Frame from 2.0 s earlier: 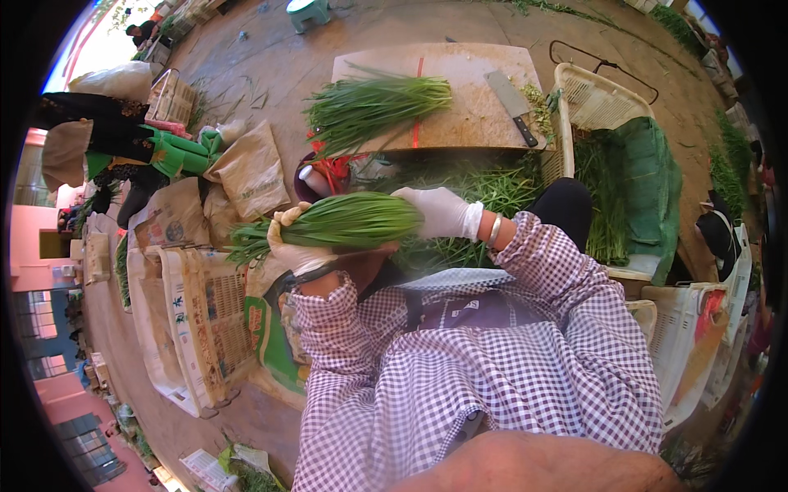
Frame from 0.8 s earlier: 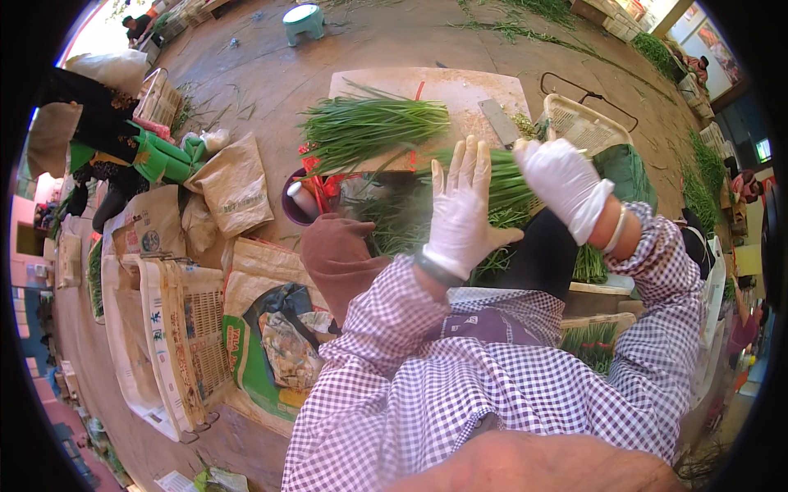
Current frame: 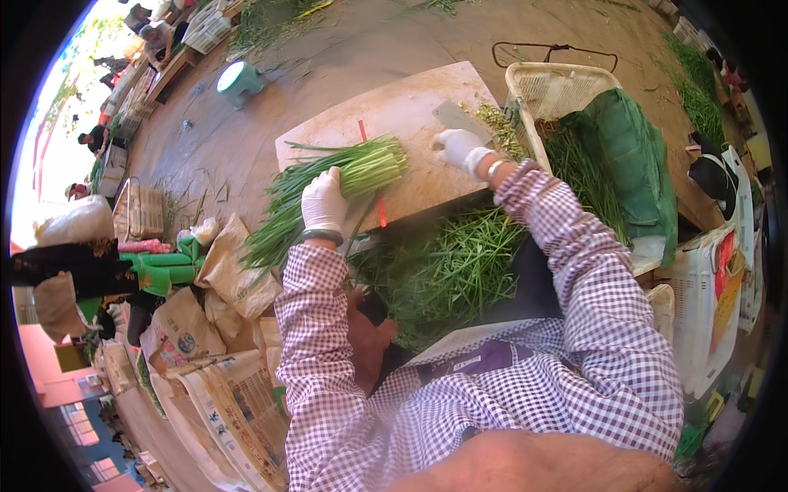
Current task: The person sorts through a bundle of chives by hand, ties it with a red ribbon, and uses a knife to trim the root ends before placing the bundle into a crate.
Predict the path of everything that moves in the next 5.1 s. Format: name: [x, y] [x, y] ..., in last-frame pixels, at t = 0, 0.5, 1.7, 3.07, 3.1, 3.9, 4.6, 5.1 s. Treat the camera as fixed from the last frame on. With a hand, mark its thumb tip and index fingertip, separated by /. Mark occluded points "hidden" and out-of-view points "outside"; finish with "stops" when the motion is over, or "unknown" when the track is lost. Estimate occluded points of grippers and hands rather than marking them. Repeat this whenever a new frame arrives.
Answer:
bunch of green chives: [326, 184] [340, 171] [321, 190] [317, 190] [318, 190] [322, 183] [314, 176] [317, 177]
left hand: [343, 185]/[336, 176] [363, 175]/[353, 152] [364, 184]/[357, 160] [371, 183]/[356, 151] [371, 184]/[356, 152] [367, 191]/[356, 156] [366, 193]/[354, 145] [372, 190]/[357, 154]
right hand: [439, 154]/[435, 147] [424, 152]/[422, 154] [422, 164]/[426, 157] [386, 177]/[368, 145] [387, 178]/[369, 147] [369, 163]/[364, 146] [371, 164]/[368, 156] [373, 165]/[370, 157]

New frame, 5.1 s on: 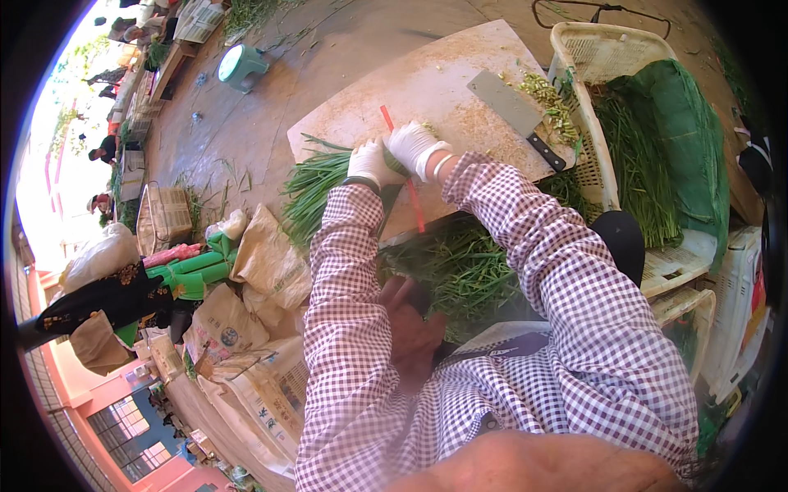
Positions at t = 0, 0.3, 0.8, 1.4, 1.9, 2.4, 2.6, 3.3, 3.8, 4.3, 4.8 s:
red ribbon: [416, 207] [416, 207] [416, 208] [409, 211] [409, 207] [414, 197] [413, 197] [415, 193] [398, 152] stops
right hand: [404, 152]/[399, 143] [392, 143]/[393, 130] [393, 118]/[393, 116] [379, 144]/[381, 141] [397, 150]/[397, 147] [427, 196]/[420, 188] [418, 194]/[407, 185] [427, 213]/[416, 209] [397, 159]/[396, 153] [400, 147]/[401, 143] [413, 142]/[415, 138]

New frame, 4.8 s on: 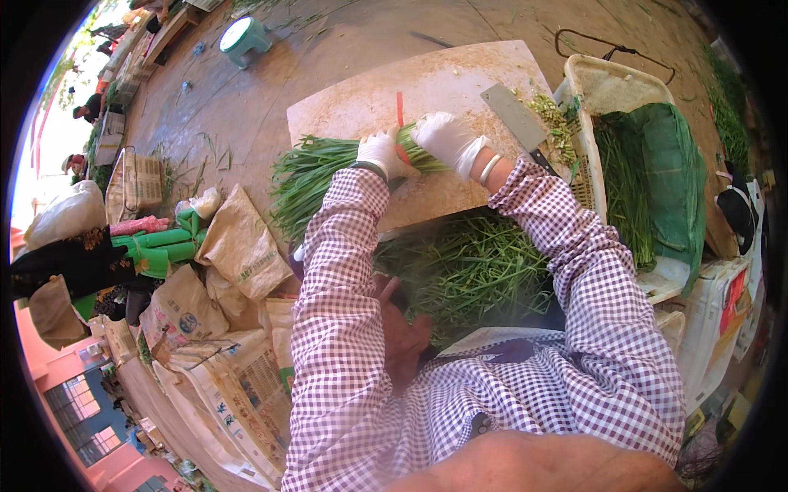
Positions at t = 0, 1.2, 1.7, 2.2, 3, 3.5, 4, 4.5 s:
bunch of green chives: [347, 157] [351, 163] [354, 178] [347, 173] [341, 175] [335, 167] [332, 155] [331, 160]
red ribbon: [401, 145] [397, 129] [417, 156] [417, 153] [417, 149] [412, 139] [413, 140] [411, 149]
left hand: [416, 176]/[396, 129] [416, 175]/[397, 136] [419, 176]/[399, 141] [421, 170]/[399, 139] [419, 149]/[408, 148] [395, 116]/[393, 113] [405, 115]/[405, 113] [405, 119]/[404, 116]
right hand: [423, 138]/[425, 134] [393, 120]/[395, 112] [411, 137]/[415, 135] [405, 139]/[407, 134] [416, 137]/[410, 131] [405, 119]/[409, 117] [405, 121]/[404, 116] [404, 139]/[401, 137]

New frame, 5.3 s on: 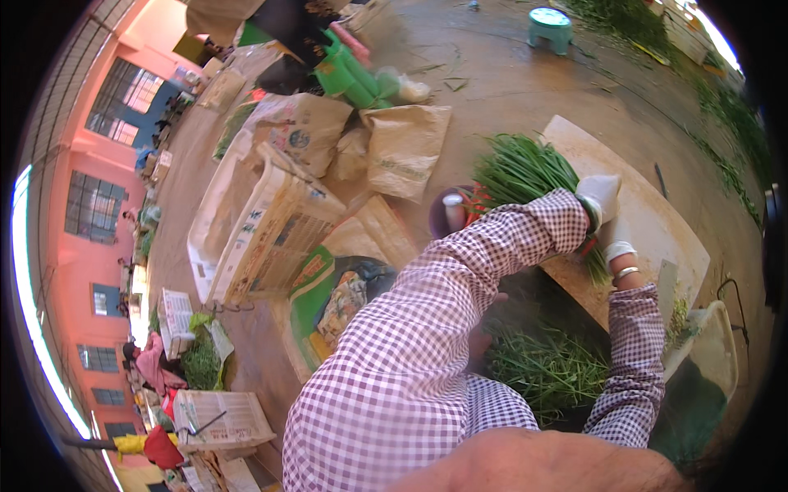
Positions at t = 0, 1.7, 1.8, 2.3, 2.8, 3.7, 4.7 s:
bunch of green chives: [550, 180] [569, 208] [568, 205] [557, 216] stops
cleaver with black handle: [666, 293] [661, 301] [660, 298] [648, 288] [622, 280] [614, 268] [615, 249]
left hand: [616, 198]/[612, 192] [583, 264]/[616, 232] [584, 265]/[613, 232] [589, 268]/[602, 232] stops
right hand: [594, 225]/[598, 216] [642, 331]/[652, 331] [642, 332]/[650, 332] [628, 313]/[634, 315] [596, 320]/[601, 321] [600, 298]/[598, 299] [598, 287]/[597, 286]

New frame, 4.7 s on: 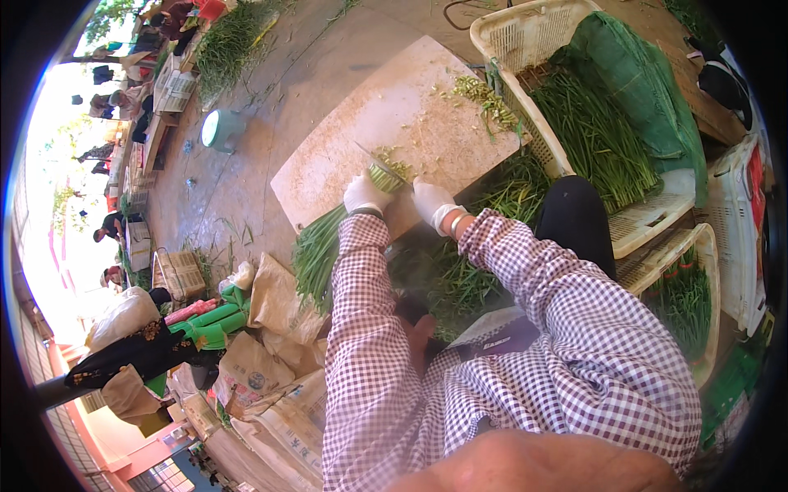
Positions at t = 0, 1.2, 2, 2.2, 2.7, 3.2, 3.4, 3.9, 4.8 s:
bunch of green chives: [337, 221] [358, 247] [358, 264] [356, 258] [363, 260] [388, 249] [411, 230] [418, 245] [442, 230]
red ribbon: hidden hidden [384, 214] [395, 213] [393, 223] [479, 275] [495, 289] [496, 300] [507, 296]
cleaver with black handle: [384, 166] [407, 182] [433, 146] [433, 146] [433, 146] [433, 146] hidden hidden hidden
left hand: [394, 193]/[368, 175] [406, 214]/[372, 195] [405, 231]/[373, 205] [409, 226]/[374, 201] [430, 245]/[430, 240] [407, 267]/[413, 249] [428, 267]/[432, 249] [434, 270]/[439, 254] [435, 263]/[446, 245]
right hand: [417, 191]/[421, 188] [431, 208]/[438, 204] [394, 222]/[377, 186] [406, 230]/[383, 187] [410, 227]/[392, 205] [441, 293]/[423, 233] [443, 249]/[438, 213] [460, 289]/[455, 221] [473, 241]/[473, 215]

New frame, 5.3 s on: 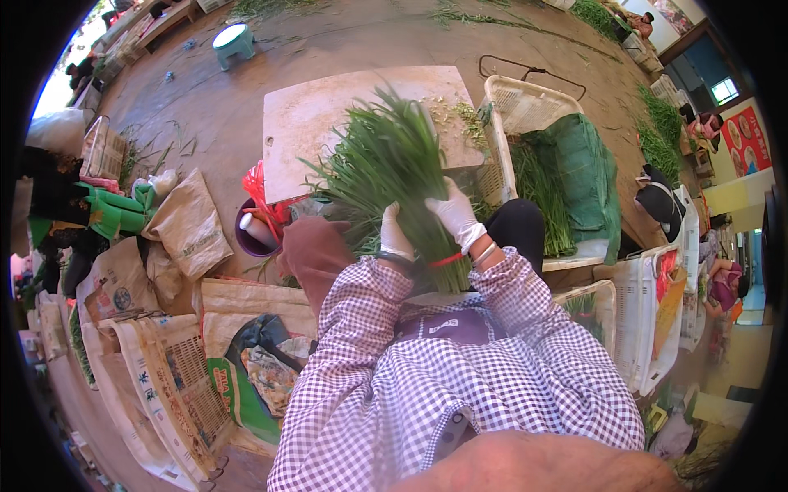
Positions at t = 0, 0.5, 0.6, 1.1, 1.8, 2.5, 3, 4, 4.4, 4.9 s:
bunch of green chives: [406, 184] [421, 182] [423, 186] [428, 191] [426, 197] [430, 198] [431, 197] [428, 189] [401, 196] [430, 186]
red ribbon: [447, 260] [447, 262] [449, 262] [450, 266] [448, 270] [449, 272] [449, 273] [453, 265] [449, 252] [449, 213]
left hand: [395, 203]/[410, 196] [405, 198]/[416, 193] [404, 197]/[418, 192] [406, 198]/[422, 197] [406, 201]/[425, 201] [407, 202]/[426, 200] [409, 202]/[429, 202] [395, 199]/[417, 187] [377, 196]/[401, 185] [406, 214]/[401, 215]
right hand: [426, 200]/[436, 176] [438, 201]/[441, 186] [441, 199]/[444, 187] [453, 184]/[472, 153] [422, 161]/[409, 149] [425, 161]/[415, 159] [424, 161]/[422, 158] [446, 170]/[448, 159] [436, 209]/[444, 179] [459, 191]/[434, 205]

